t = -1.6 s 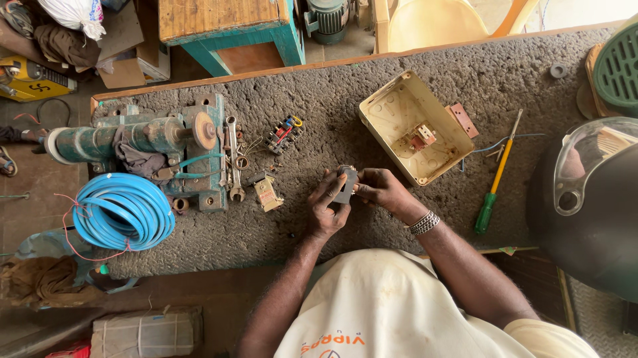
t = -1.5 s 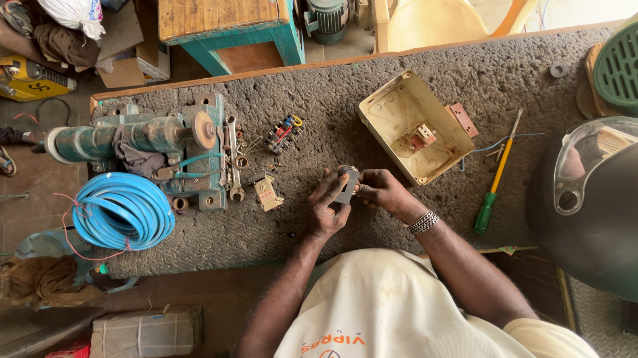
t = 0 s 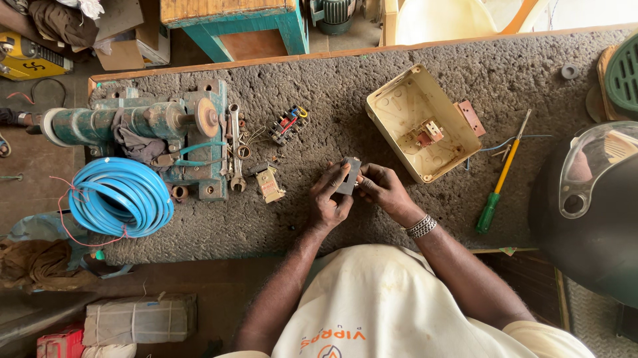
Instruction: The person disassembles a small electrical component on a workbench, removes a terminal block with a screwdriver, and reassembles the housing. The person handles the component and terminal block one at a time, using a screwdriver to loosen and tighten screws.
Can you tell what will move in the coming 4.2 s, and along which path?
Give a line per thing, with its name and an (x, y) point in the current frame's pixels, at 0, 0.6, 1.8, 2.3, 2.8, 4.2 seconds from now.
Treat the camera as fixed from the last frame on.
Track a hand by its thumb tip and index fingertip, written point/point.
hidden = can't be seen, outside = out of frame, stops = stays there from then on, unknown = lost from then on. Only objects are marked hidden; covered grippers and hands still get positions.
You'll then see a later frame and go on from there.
right hand: (357, 176)/(355, 182) (369, 168)/(362, 172) (362, 180)/(360, 185) stops

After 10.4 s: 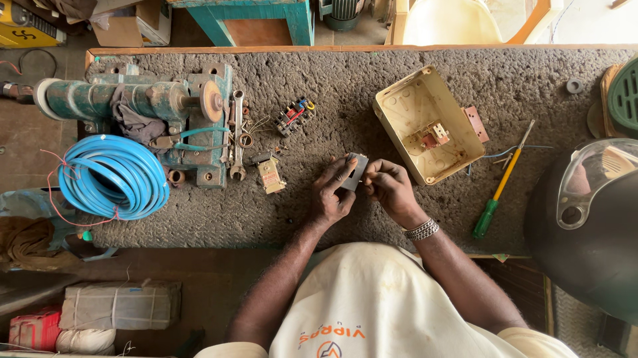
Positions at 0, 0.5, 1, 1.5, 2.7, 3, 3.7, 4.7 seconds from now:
black electrical terminal block: (354, 172) (324, 158) (322, 156) (320, 156) (339, 162) (347, 166) (345, 157) (349, 145)
left hand: (349, 186)/(352, 158) (328, 172)/(311, 141) (324, 171)/(316, 143) (322, 171)/(317, 143) (317, 159)/(333, 150) (311, 164)/(327, 143) (313, 158)/(331, 152) (278, 173)/(248, 152)
right hand: (373, 173)/(370, 174) (434, 214)/(425, 214) (471, 195)/(465, 189) (472, 192)/(469, 184) (342, 175)/(356, 136) (351, 167)/(363, 155) (344, 173)/(359, 129) (351, 160)/(367, 123)

